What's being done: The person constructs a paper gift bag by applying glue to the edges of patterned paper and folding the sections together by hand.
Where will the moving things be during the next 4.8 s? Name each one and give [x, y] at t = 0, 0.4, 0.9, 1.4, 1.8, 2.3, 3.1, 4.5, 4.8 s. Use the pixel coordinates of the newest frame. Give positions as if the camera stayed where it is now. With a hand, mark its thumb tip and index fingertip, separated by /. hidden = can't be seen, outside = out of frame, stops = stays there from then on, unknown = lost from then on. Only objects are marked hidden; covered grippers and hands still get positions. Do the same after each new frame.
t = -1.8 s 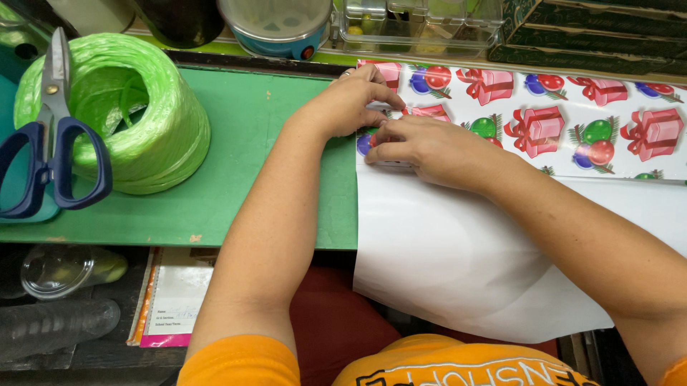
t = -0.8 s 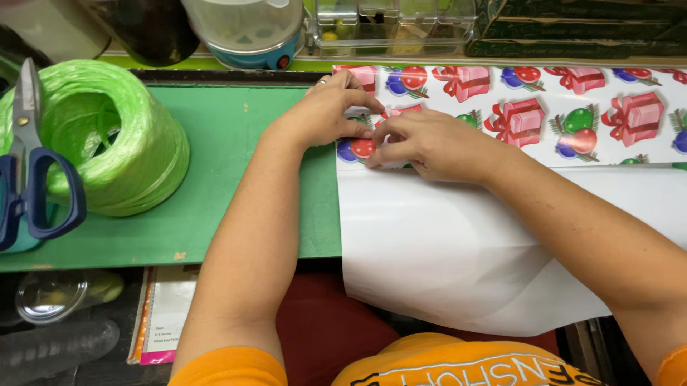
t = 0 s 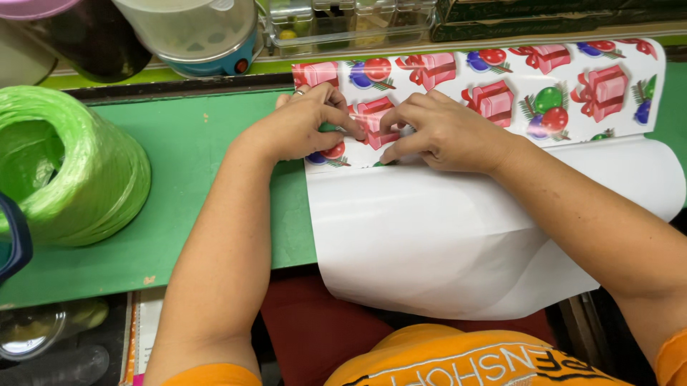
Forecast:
white wrapping paper with gift and bauble pattern: [478, 174] [473, 172] [471, 165] [468, 164] [465, 163] [464, 163] [461, 168] stops
left hand: [343, 144]/[361, 136] [362, 152]/[358, 140] [360, 149]/[357, 137] [358, 149]/[358, 137] [358, 148]/[358, 136] [358, 147]/[359, 137] [360, 146]/[361, 137] [352, 144]/[357, 136] [352, 144]/[357, 136]
right hand: [404, 137]/[385, 161] [422, 136]/[408, 157] [447, 133]/[435, 152] [485, 126]/[468, 148] [492, 127]/[473, 148] [517, 129]/[491, 146] [576, 128]/[539, 138] [657, 124]/[602, 124] [679, 124]/[629, 113]

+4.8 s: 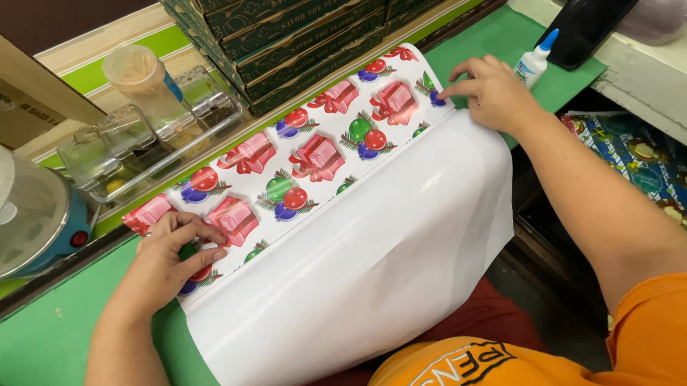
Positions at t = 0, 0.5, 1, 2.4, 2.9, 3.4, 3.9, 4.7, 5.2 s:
white wrapping paper with gift and bauble pattern: [338, 217] [337, 215] [337, 216] [338, 218] [331, 211] [339, 216] [337, 221] [335, 226] [370, 272]
left hand: [221, 254]/[223, 243] [220, 252]/[223, 243] [219, 253]/[222, 241] [218, 253]/[221, 241] [214, 251]/[216, 241] [209, 243]/[217, 235] [208, 248]/[217, 237] [163, 303]/[186, 258] [164, 302]/[189, 271]
right hand: [479, 92]/[441, 101] [446, 118]/[408, 137] [468, 101]/[430, 117] [476, 96]/[445, 110] [545, 129]/[530, 92] [535, 137]/[520, 140] [550, 169]/[540, 141] [499, 263]/[483, 255] [570, 170]/[572, 162]

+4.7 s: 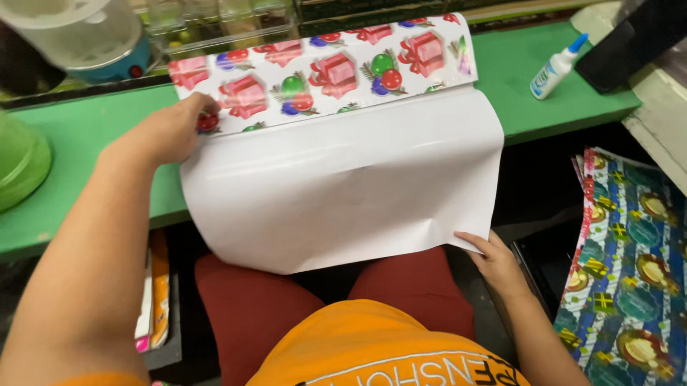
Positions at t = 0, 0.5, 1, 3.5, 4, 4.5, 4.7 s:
white wrapping paper with gift and bauble pattern: [338, 145] [348, 178] [366, 155] [328, 93] [334, 88] [349, 131] [333, 136]
left hand: [185, 135]/[214, 115] [185, 136]/[212, 126] [198, 123]/[221, 111] [214, 126]/[214, 125] [215, 125]/[222, 117] [207, 117]/[222, 108] [222, 128]/[249, 102]
right hand: [472, 250]/[460, 235] [554, 151]/[557, 144] [627, 143]/[618, 140] unknown

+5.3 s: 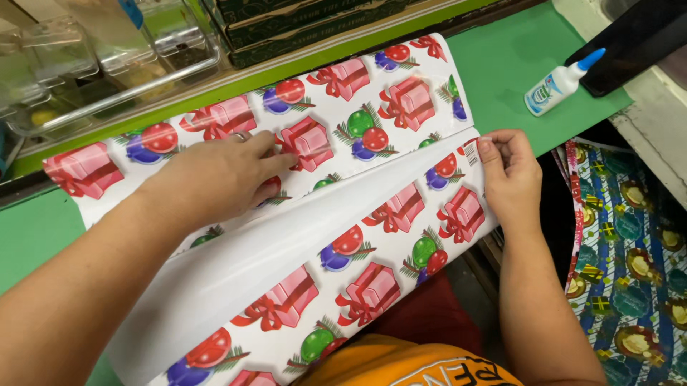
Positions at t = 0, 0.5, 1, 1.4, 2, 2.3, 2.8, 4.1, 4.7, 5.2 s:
white wrapping paper with gift and bauble pattern: [295, 220] [289, 214] [290, 215] [285, 199] [295, 184] [288, 180] [293, 172] [300, 168] [307, 167] [317, 190]
left hand: [276, 186]/[294, 158] [292, 180]/[320, 166] [310, 217]/[291, 213] [296, 203]/[281, 204] [289, 190]/[282, 193] [286, 192]/[278, 194] [283, 191]/[275, 193] [283, 191]/[271, 196] [284, 192]/[273, 195] [291, 193]/[282, 195]
right hand: [485, 143]/[486, 144] [491, 132]/[489, 132] [493, 124]/[493, 126] [487, 124]/[486, 123] [481, 126]/[484, 127] [479, 128]/[483, 130] [476, 128]/[478, 132] [474, 130]/[480, 132] [501, 109]/[486, 108] [479, 118]/[484, 125]

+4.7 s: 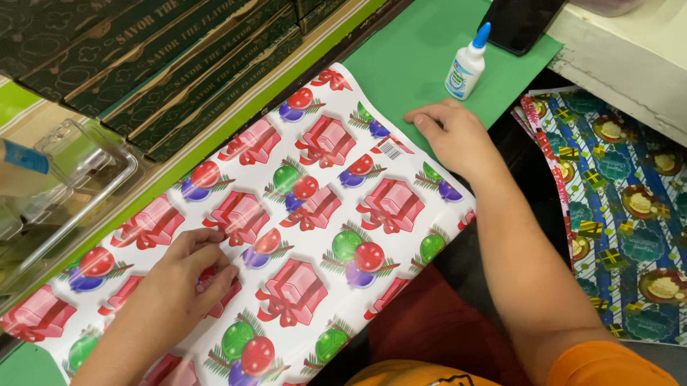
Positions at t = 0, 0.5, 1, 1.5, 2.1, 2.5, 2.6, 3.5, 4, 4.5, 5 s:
white wrapping paper with gift and bauble pattern: [245, 244] [265, 260] [279, 257] [265, 269] [249, 270] [263, 269] [270, 264] [268, 266] [231, 293] [167, 351] outside
left hand: [232, 275]/[225, 280] [237, 276]/[230, 280] [247, 269]/[235, 274] [247, 270]/[236, 274] [243, 272]/[231, 275] [245, 266]/[233, 267] [246, 264]/[234, 267] [149, 339]/[134, 333] outside outside outside
right hand: [419, 116]/[408, 118] [403, 132]/[412, 134] [408, 133]/[420, 133] [336, 219]/[324, 192] [367, 190]/[374, 145] [341, 213]/[337, 177] [321, 241]/[307, 211] [300, 269]/[280, 241] [216, 299]/[212, 269] [119, 368]/[114, 358] [107, 367]/[97, 358]

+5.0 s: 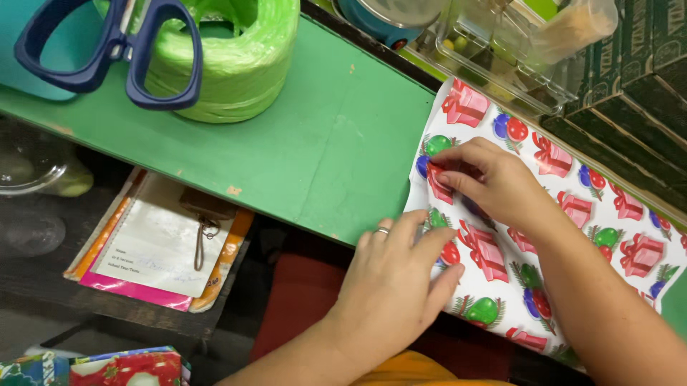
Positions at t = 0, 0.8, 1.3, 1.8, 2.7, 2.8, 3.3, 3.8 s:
white wrapping paper with gift and bauble pattern: [531, 220] [520, 227] [561, 259] [547, 260] [535, 254] [533, 253] [528, 256] [537, 258]
left hand: [459, 268]/[452, 230] [429, 273]/[415, 232] [450, 266]/[461, 227] [495, 299]/[511, 247] [465, 248]/[461, 199] [460, 248]/[458, 198] [503, 279]/[516, 238] [475, 264]/[474, 218]
right hand: [443, 176]/[434, 161] [424, 194]/[425, 171] [448, 192]/[450, 171] [518, 276]/[534, 238] [621, 319]/[632, 305] [636, 325]/[645, 315] [547, 293]/[553, 272] [569, 294]/[578, 283]

